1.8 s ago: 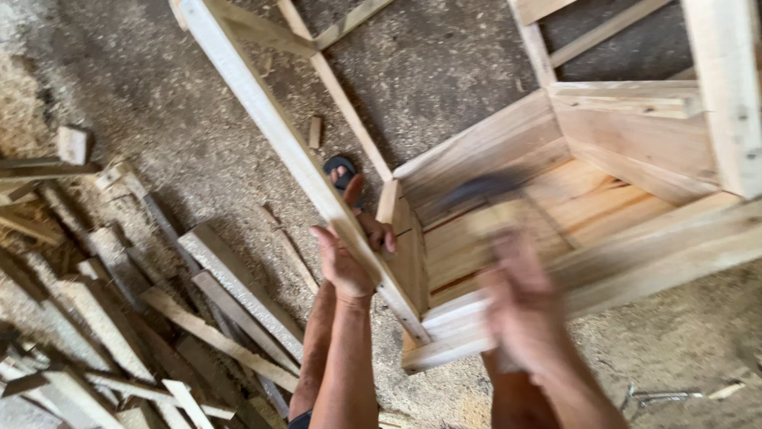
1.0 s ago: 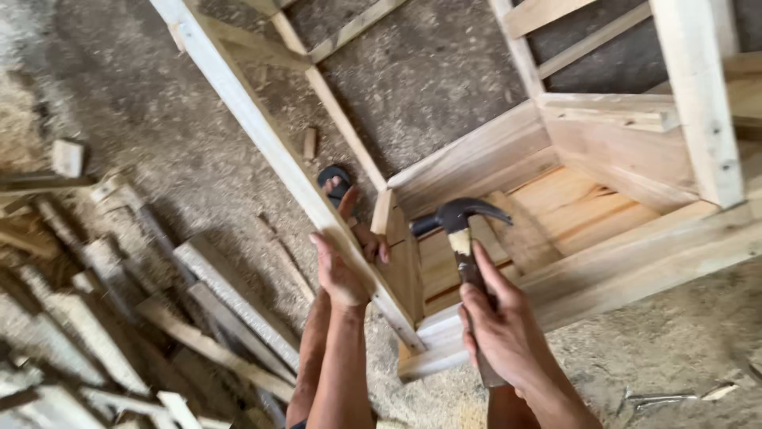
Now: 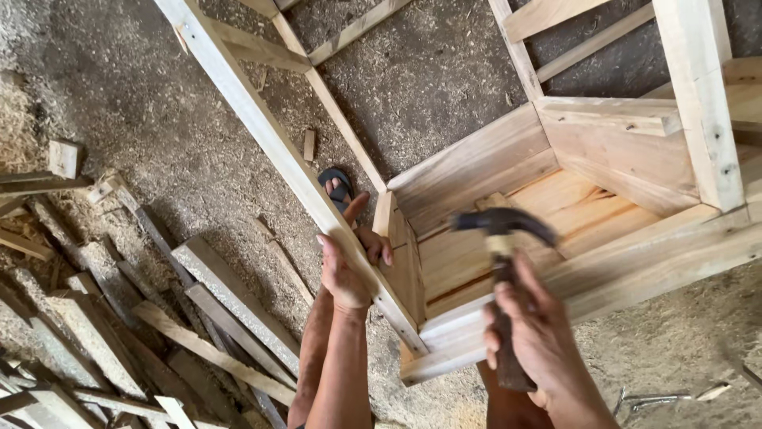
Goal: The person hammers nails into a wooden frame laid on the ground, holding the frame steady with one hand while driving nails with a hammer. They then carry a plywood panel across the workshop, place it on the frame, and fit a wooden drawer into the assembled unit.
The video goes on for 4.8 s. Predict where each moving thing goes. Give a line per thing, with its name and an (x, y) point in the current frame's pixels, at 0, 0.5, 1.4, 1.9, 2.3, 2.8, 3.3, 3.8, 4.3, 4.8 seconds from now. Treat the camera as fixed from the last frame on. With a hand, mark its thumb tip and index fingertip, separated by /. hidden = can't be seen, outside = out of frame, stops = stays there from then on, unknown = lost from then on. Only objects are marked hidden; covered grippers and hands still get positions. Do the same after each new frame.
claw hammer with dark wooden handle: (502, 272) (463, 285) (490, 264) (620, 215) (641, 229) (462, 270) (499, 256) (495, 264) (484, 269) (488, 268)
left hand: (317, 241)/(365, 198) (328, 240)/(349, 196) (323, 243)/(371, 205) (319, 241)/(368, 204) (321, 234)/(352, 191) (320, 239)/(341, 197) (322, 236)/(364, 196) (318, 232)/(362, 191) (317, 235)/(328, 186) (319, 235)/(327, 187)
right hand: (511, 284)/(507, 276) (478, 300)/(475, 270) (489, 285)/(506, 236) (586, 252)/(642, 208) (614, 253)/(656, 210) (474, 290)/(481, 254) (496, 272)/(512, 227) (487, 283)/(504, 248) stops

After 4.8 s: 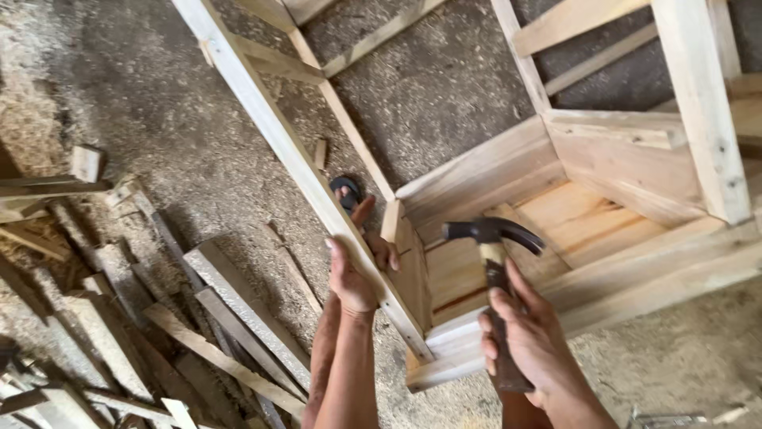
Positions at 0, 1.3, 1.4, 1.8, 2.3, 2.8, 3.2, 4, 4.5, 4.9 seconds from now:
claw hammer with dark wooden handle: (495, 278) (616, 246) (466, 281) (475, 273) (493, 293) (386, 362) (317, 361) (325, 317) (339, 312) (422, 353)
left hand: (328, 241)/(337, 195) (329, 242)/(336, 195) (330, 241)/(345, 194) (330, 242)/(336, 193) (321, 237)/(346, 194) (315, 234)/(286, 202) (375, 215)/(372, 223) (371, 217)/(367, 223) (380, 215)/(379, 220) (340, 217)/(296, 199)
right hand: (494, 292)/(505, 259) (592, 255)/(588, 244) (487, 297)/(511, 260) (475, 296)/(491, 252) (478, 329)/(481, 326) (388, 393)/(391, 375) (325, 360)/(334, 336) (336, 330)/(347, 284) (344, 335)/(359, 293) (407, 369)/(412, 360)

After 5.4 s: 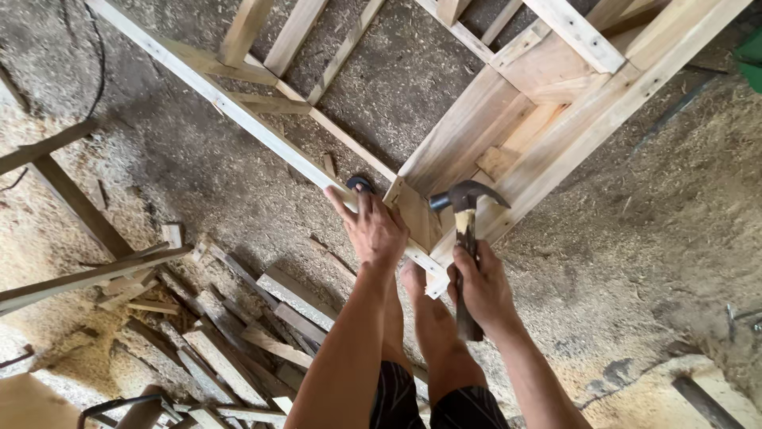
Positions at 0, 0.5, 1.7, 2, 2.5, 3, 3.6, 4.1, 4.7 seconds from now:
claw hammer with dark wooden handle: (466, 242) (476, 235) (488, 175) (481, 173) (479, 174) (493, 202) (476, 206) (472, 205) (574, 132)
left hand: (387, 204)/(373, 195) (381, 222)/(345, 214) (405, 222)/(414, 199) (404, 216)/(413, 189) (398, 208)/(418, 176) (367, 216)/(410, 185) (337, 245)/(384, 220) (334, 239)/(378, 222) (346, 238)/(377, 226)
right hand: (457, 249)/(454, 259) (466, 243)/(465, 251) (488, 180)/(486, 190) (479, 177)/(477, 186) (480, 176)/(477, 188) (492, 205)/(487, 215) (475, 211)/(467, 222) (478, 210)/(478, 171) (572, 136)/(554, 137)

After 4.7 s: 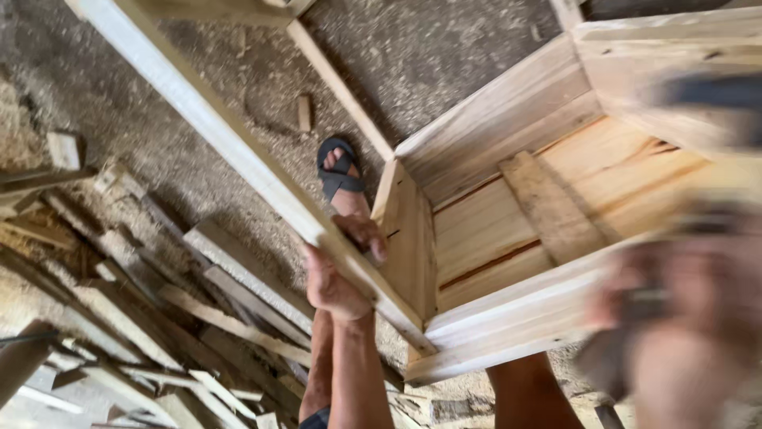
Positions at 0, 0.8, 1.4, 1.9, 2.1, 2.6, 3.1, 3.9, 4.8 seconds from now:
claw hammer with dark wooden handle: (697, 226) (698, 297) (542, 235) (490, 257) (495, 257) (499, 261) (469, 268) (518, 259) (503, 251)
left hand: (306, 256)/(352, 240) (325, 246)/(357, 236) (332, 246)/(359, 238) (331, 240)/(358, 232) (339, 245)/(365, 239) (338, 244)/(348, 225) (348, 245)/(367, 232) (354, 267)/(379, 231) (378, 254)/(399, 231)
right hand: (699, 240)/(652, 213) (671, 225)/(625, 252) (540, 254)/(553, 224) (485, 278)/(501, 229) (492, 260)/(512, 203) (486, 275)/(495, 240) (479, 263)/(487, 227) (512, 263)/(531, 215) (494, 261)/(516, 208)

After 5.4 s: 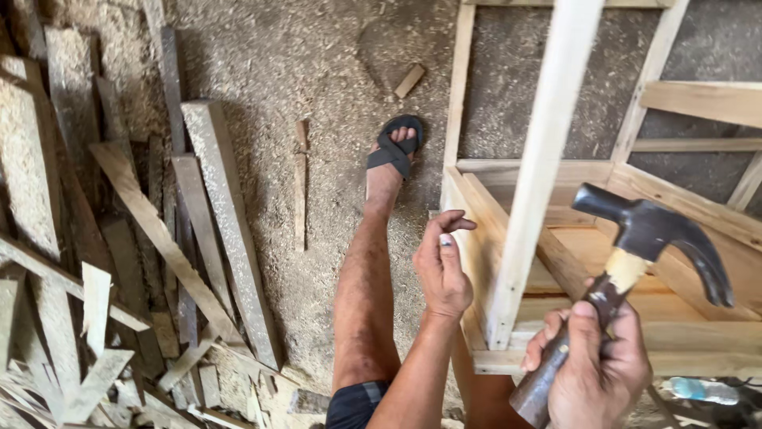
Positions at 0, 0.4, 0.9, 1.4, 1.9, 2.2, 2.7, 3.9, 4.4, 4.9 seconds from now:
claw hammer with dark wooden handle: (610, 292) (599, 287) (593, 307) (518, 293) (515, 226) (498, 228) (483, 213) (483, 204) (468, 141) (465, 286)
left hand: (447, 233)/(459, 213) (445, 228)/(466, 212) (455, 230)/(484, 219) (403, 203)/(457, 202) (378, 163)/(423, 190) (368, 150)/(403, 197) (379, 155)/(410, 196) (385, 162)/(415, 196) (393, 158)/(423, 190) (388, 164)/(417, 196)
right hand: (584, 304)/(584, 282) (568, 302)/(573, 280) (570, 325)/(604, 295) (512, 301)/(529, 274) (509, 223)/(513, 210) (496, 223)/(493, 211) (483, 218)/(498, 204) (479, 212)/(498, 195) (467, 166)/(469, 136) (467, 294)/(466, 271)

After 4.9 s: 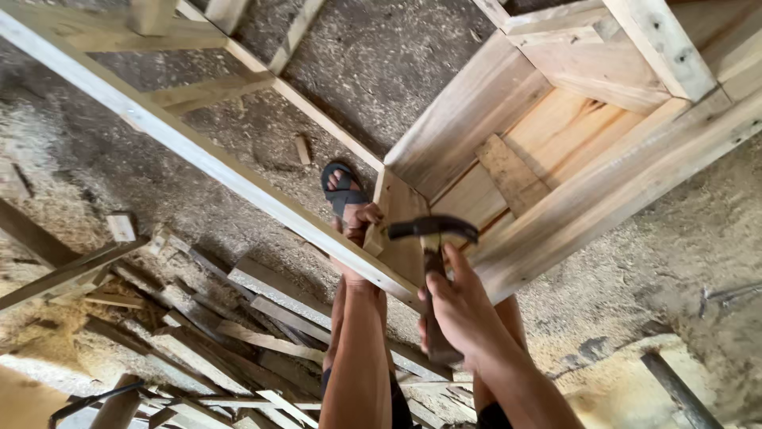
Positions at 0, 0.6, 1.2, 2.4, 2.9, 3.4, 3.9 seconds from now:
claw hammer with dark wooden handle: (433, 265) (416, 284) (426, 242) (351, 144) (402, 128) (406, 172) (406, 166)
left hand: (334, 216)/(370, 218) (340, 214)/(373, 216) (315, 258)/(337, 240) (374, 248)/(371, 244) (376, 244)/(367, 236) (372, 238)/(366, 240) (372, 238)/(365, 238)
right hand: (429, 273)/(434, 248) (424, 285)/(418, 267) (419, 254)/(420, 238) (377, 160)/(381, 158) (400, 142)/(403, 117) (405, 172)/(412, 156) (400, 173)/(413, 148)

